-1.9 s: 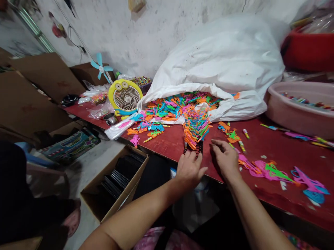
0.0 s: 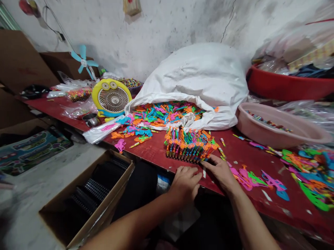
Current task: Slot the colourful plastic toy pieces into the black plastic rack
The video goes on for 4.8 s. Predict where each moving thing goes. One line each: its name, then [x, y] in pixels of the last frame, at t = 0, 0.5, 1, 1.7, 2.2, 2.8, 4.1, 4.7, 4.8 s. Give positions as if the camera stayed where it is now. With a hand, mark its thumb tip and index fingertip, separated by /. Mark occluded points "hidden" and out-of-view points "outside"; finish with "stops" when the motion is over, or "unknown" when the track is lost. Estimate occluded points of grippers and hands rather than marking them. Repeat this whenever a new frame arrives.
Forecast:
black plastic rack with colourful toys: [188, 148] [190, 149] [190, 149] [193, 151] [191, 149] [194, 150] [192, 151] [183, 153] [180, 151]
left hand: [200, 185]/[203, 176] [201, 156]/[202, 140] [197, 153]/[195, 144] [197, 153]/[196, 145] [197, 153]/[196, 144] [194, 152]/[196, 143] [191, 151]/[191, 145] [191, 159]/[186, 145] [189, 155]/[185, 145]
right hand: [201, 161]/[199, 157] [201, 162]/[201, 160] [198, 163]/[197, 162] [220, 157]/[220, 154] [199, 158]/[196, 156] [221, 159]/[221, 155] [224, 152]/[224, 155] [198, 158]/[196, 157] [188, 162]/[187, 163]

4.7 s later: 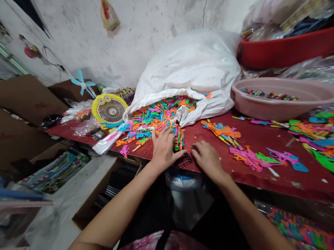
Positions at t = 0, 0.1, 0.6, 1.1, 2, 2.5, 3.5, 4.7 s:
black plastic rack with colourful toys: [176, 146] [175, 145] [167, 145] [163, 141] [164, 140] [167, 141] [157, 137] [172, 142]
left hand: [185, 150]/[178, 137] [183, 147]/[177, 138] [167, 154]/[166, 142] [166, 158]/[159, 151] [165, 162]/[161, 151] [168, 171]/[162, 155] [162, 158]/[164, 149] [174, 171]/[173, 158]
right hand: [194, 148]/[193, 148] [186, 153]/[185, 155] [178, 156]/[176, 154] [169, 155]/[171, 146] [164, 149]/[167, 149] [171, 147]/[174, 148] [175, 144]/[175, 146] [184, 146]/[185, 143]

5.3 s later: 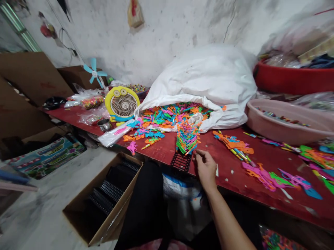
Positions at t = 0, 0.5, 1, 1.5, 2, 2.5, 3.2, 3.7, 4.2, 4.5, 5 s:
black plastic rack with colourful toys: [185, 146] [186, 144] [187, 143] [187, 142] stops
right hand: [197, 153]/[196, 151] [192, 153]/[192, 152] [191, 150]/[193, 153] stops

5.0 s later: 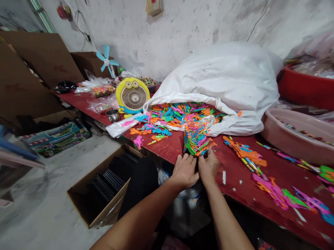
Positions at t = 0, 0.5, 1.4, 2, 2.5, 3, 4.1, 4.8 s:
left hand: [202, 170]/[198, 160] [195, 171]/[195, 165] [196, 171]/[197, 161] [199, 172]/[200, 159] [195, 166]/[192, 161] [194, 148]/[190, 136] [188, 166]/[186, 154] [203, 186]/[201, 170]
right hand: [201, 153]/[202, 153] [200, 155]/[204, 149] [198, 151]/[204, 148] [199, 152]/[203, 148] [198, 158]/[205, 148] [206, 163]/[207, 150] stops

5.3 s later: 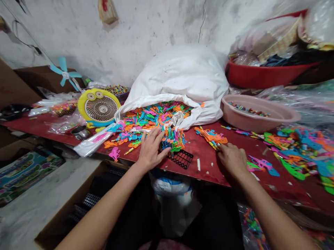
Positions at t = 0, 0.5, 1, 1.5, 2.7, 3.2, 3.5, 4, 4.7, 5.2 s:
black plastic rack with colourful toys: [173, 147] [168, 144] [171, 143] [167, 146] [164, 149] [164, 149] [163, 149] [164, 148] [164, 148] [161, 149]
blue and orange plastic toy pieces: [213, 140] [210, 139] [208, 140] [192, 142] [177, 143] [178, 143] [177, 142] [178, 138] [177, 141] hidden
left hand: [169, 148]/[166, 133] [172, 143]/[167, 142] [175, 145]/[171, 135] [169, 147]/[170, 138] [179, 140]/[181, 131] [178, 136]/[180, 133] [177, 135]/[179, 133] [174, 135]/[178, 132] [173, 136]/[177, 135] [169, 140]/[172, 139]
right hand: [222, 151]/[221, 150] [217, 147]/[215, 146] [211, 146]/[212, 145] [182, 151]/[183, 152] [179, 152]/[178, 153] [178, 150]/[179, 152] [177, 149]/[178, 152] [176, 148]/[174, 146] [174, 149]/[174, 147] [177, 153]/[175, 152]

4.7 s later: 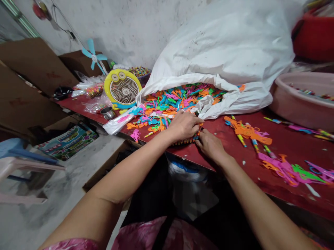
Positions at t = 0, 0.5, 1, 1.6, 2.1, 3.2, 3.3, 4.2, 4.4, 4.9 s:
black plastic rack with colourful toys: [185, 137] [182, 137] [173, 133] [168, 133] [181, 132] [187, 129] [188, 129] [190, 127] [188, 128] [188, 130]
orange plastic toy gun piece: hidden [253, 133] [253, 133] [253, 133] [253, 133] [245, 127] [241, 125] [201, 141] [196, 142] [188, 146]
left hand: [198, 125]/[203, 123] [194, 129]/[196, 127] [182, 138]/[179, 123] [175, 146]/[152, 134] [180, 138]/[179, 133] [179, 136]/[181, 130] [180, 135]/[182, 129] [183, 153]/[182, 144] [179, 151]/[182, 144] [177, 154]/[180, 147]
right hand: [196, 139]/[196, 137] [199, 144]/[197, 143] [193, 151]/[191, 147] [186, 161]/[184, 155] [182, 169]/[176, 165] [249, 140]/[250, 140] [241, 141]/[243, 140] [195, 149]/[198, 154] [190, 148]/[191, 146] [186, 149]/[185, 146]

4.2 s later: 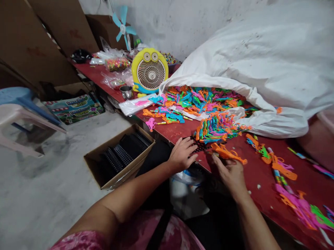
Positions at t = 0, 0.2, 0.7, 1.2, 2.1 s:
orange plastic toy gun piece: [226, 153] [220, 152] [211, 153] [209, 149] [212, 149]
right hand: [214, 157]/[214, 163] [209, 155]/[208, 153] [205, 155]/[203, 151] [202, 152]/[200, 149] [205, 151]/[208, 159]

